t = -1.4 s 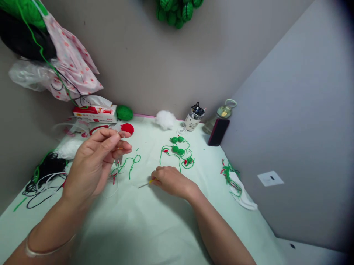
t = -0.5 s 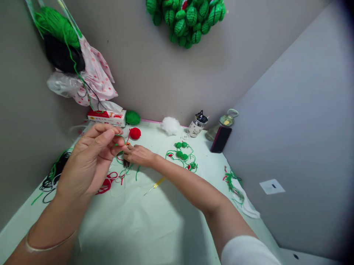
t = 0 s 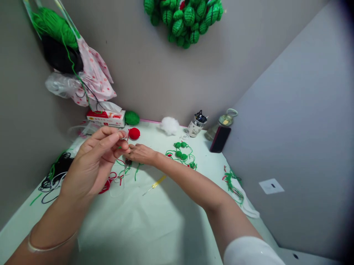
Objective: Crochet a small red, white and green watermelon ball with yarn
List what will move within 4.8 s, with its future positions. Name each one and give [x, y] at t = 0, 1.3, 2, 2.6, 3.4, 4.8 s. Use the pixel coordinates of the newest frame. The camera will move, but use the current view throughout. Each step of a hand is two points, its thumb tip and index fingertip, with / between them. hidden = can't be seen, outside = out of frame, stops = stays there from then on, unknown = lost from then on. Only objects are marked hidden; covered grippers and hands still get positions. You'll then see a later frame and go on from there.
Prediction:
small metal ring: [124, 136] [154, 153] [155, 157] [156, 160] [156, 160] [165, 161]
orange thread snips: [128, 159] [170, 157] [165, 164] [167, 169] [172, 171] [177, 156]
left hand: [120, 134]/[119, 135] [154, 151]/[149, 151] [157, 153]/[155, 154] [160, 156]/[157, 160] [158, 157]/[156, 160] [165, 160]/[162, 164]
right hand: [129, 155]/[128, 157] [173, 162]/[165, 162] [166, 168]/[159, 168] [168, 167]/[159, 177] [173, 162]/[161, 178] [176, 161]/[171, 159]

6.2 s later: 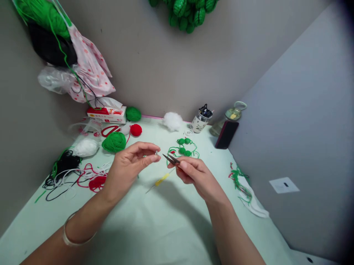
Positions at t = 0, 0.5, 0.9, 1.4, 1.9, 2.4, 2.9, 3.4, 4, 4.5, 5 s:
small metal ring: [158, 154] [123, 131] [72, 117] [44, 111] [115, 129] [116, 130] [136, 146] [158, 155] [163, 158] [169, 177] [164, 180]
orange thread snips: [178, 163] [154, 212] stops
red-handled scissors: [111, 130] [111, 130] [111, 130] [111, 130] [106, 133] [108, 116] [156, 184] [170, 181] [193, 197] [194, 191] [181, 191]
left hand: [160, 155]/[157, 150] [124, 130]/[123, 126] [75, 115]/[75, 111] [47, 107]/[46, 104] [114, 124]/[122, 127] [115, 126]/[122, 127] [140, 146]/[142, 142] [161, 154]/[156, 155] [162, 153]/[163, 161] [171, 175]/[169, 179] [167, 178]/[165, 181]
right hand: [178, 162]/[167, 170] [150, 208]/[148, 199] [138, 186]/[136, 185] [131, 143]/[126, 146] [97, 134]/[98, 129] [107, 117]/[101, 111] [161, 205]/[152, 206] [160, 191]/[166, 184] [196, 200]/[194, 186] [195, 199]/[194, 181] [172, 198]/[174, 185]

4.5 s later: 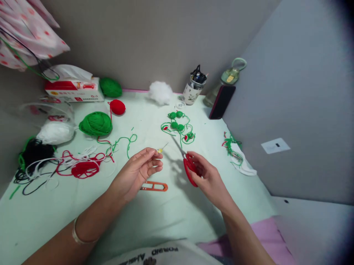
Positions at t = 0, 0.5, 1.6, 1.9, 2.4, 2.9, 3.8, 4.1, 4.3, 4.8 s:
small metal ring: [158, 153] [153, 157] [155, 160] [155, 161] [157, 160] [166, 165] [165, 165] [165, 166] stops
red-handled scissors: [188, 163] [173, 164] [170, 168] [169, 169] [175, 165] [178, 157] [179, 166] [197, 167] stops
left hand: [159, 150]/[158, 155] [156, 154]/[155, 158] [159, 157]/[156, 162] [159, 157]/[158, 163] [162, 158]/[159, 164] [166, 162]/[164, 170] [166, 164]/[163, 156] [165, 165]/[164, 158] [162, 161]/[163, 159] [165, 165]/[164, 161]
right hand: [188, 170]/[187, 154] [164, 173]/[166, 160] [165, 174]/[161, 168] [166, 175]/[159, 171] [164, 173]/[165, 163] [165, 166]/[167, 152] [170, 172]/[169, 157] [166, 167]/[157, 161] [166, 167]/[155, 162] [164, 170]/[156, 164]

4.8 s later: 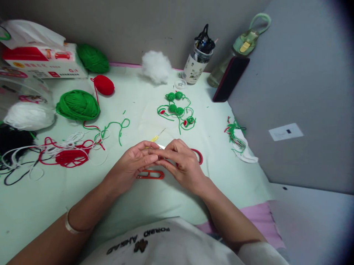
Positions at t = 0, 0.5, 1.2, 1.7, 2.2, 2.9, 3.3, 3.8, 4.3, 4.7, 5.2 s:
red-handled scissors: [196, 156] [196, 156] [196, 156] [196, 156] [196, 156] [196, 156] [172, 154] [171, 154] [191, 179] [157, 109] [124, 103]
left hand: [160, 154]/[159, 149] [158, 152]/[161, 152] [160, 156]/[161, 153] [162, 157]/[162, 154] [157, 151]/[158, 152] [161, 156]/[156, 155] [158, 151]/[153, 155] [157, 154]/[151, 159] [147, 149]/[147, 160] [142, 157]/[145, 163] [146, 161]/[146, 168]
right hand: [158, 159]/[149, 153] [157, 160]/[152, 155] [157, 161]/[153, 160] [156, 164]/[153, 163] [160, 154]/[157, 155] [158, 153]/[154, 163] [168, 155]/[167, 147] [175, 155]/[169, 148] [180, 171]/[189, 169] [167, 77]/[169, 99] [141, 91]/[138, 92]

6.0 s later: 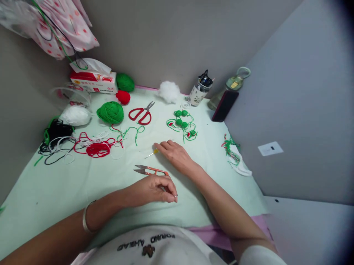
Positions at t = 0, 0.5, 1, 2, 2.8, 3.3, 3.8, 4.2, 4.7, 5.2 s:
small metal ring: hidden hidden hidden [173, 129] [177, 136] [176, 139] [175, 142] [170, 145] hidden hidden
yellow crochet hook: [157, 151] [151, 134] [195, 126] [211, 138] [201, 156] [203, 141] [192, 138] [184, 141] [178, 145] [178, 143]
green yarn strand: [132, 132] [132, 132] [153, 130] [134, 130] [175, 133] [164, 133] [155, 130] [155, 136] [126, 126] [124, 131]
left hand: [177, 200]/[176, 202] [223, 217]/[211, 211] [201, 153]/[198, 164] [172, 128]/[173, 133] [177, 134]/[174, 137] [168, 130]/[170, 120] [169, 125]/[169, 121] [165, 122]/[165, 110] [169, 132]/[172, 127] [164, 137]/[170, 128]
right hand: [164, 151]/[154, 147] [147, 140]/[148, 142] [183, 122]/[182, 129] [219, 125]/[198, 133] [183, 140]/[180, 131] [187, 132]/[185, 130] [179, 134]/[175, 132] [173, 137]/[170, 138] [169, 140]/[164, 144] [167, 139]/[164, 136]

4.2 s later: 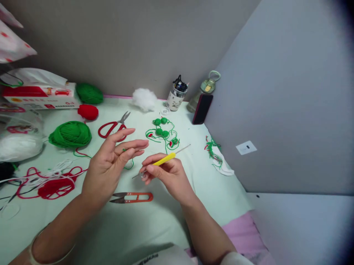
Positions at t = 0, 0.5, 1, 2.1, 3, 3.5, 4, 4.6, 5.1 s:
small metal ring: [143, 175] hidden hidden [143, 170] [150, 169] [154, 169] hidden hidden hidden
yellow crochet hook: [163, 160] [158, 166] [157, 161] [160, 160] [172, 194] [169, 153] [166, 155] [176, 177] [179, 190]
green yarn strand: [128, 160] [89, 155] [86, 159] [141, 154] [140, 161] [141, 154] [147, 156] stops
left hand: [135, 147]/[134, 132] [143, 156]/[147, 146] [140, 159]/[147, 145] [144, 151]/[148, 150] [154, 161]/[155, 144] [141, 148]/[134, 171] [146, 158]/[151, 159] [153, 162]/[152, 145] [156, 165]/[156, 146]
right hand: [146, 165]/[144, 164] [141, 170]/[137, 174] [142, 164]/[139, 161] [143, 165]/[143, 166] [156, 171]/[149, 166] [155, 162]/[151, 153] [148, 164]/[150, 164] [157, 163]/[148, 159] [158, 170]/[155, 166]

